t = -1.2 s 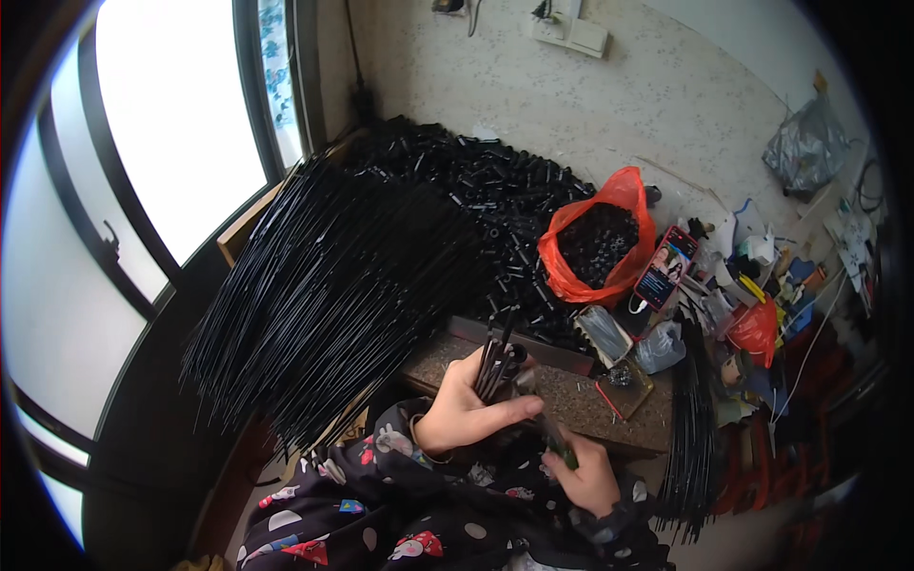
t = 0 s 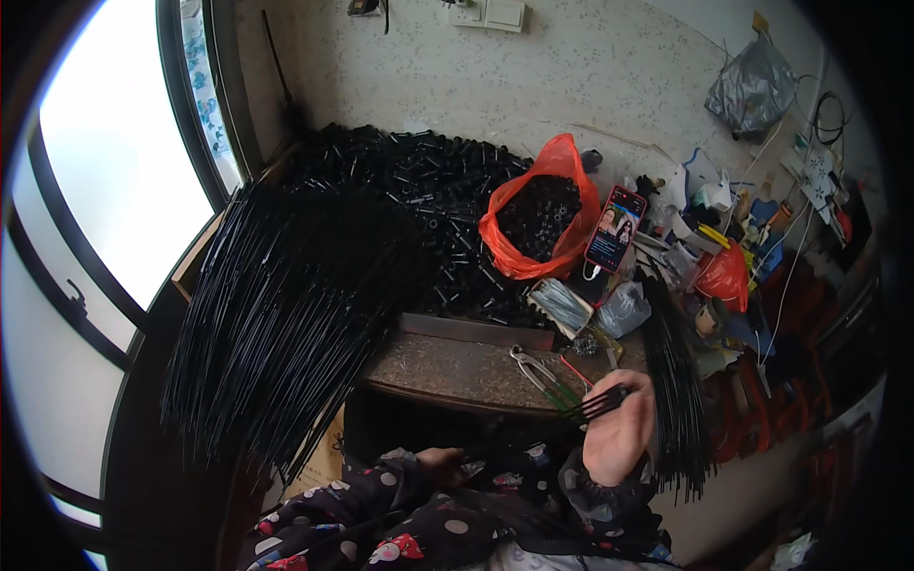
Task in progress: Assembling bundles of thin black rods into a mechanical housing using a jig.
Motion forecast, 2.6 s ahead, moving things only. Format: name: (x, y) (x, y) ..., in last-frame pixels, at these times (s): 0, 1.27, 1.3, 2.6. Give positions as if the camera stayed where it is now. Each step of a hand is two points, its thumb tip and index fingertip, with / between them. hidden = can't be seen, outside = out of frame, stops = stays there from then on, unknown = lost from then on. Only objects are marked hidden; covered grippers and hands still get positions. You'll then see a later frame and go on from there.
bundle of thin black rods: (564, 418) (537, 366) (539, 366) (474, 425)
left hand: (462, 443)/(467, 461) (507, 240)/(505, 237) (509, 241)/(507, 238) (463, 392)/(478, 381)
right hand: (640, 397)/(615, 385) (560, 349)/(554, 341) (560, 350)/(554, 341) (495, 410)/(494, 393)

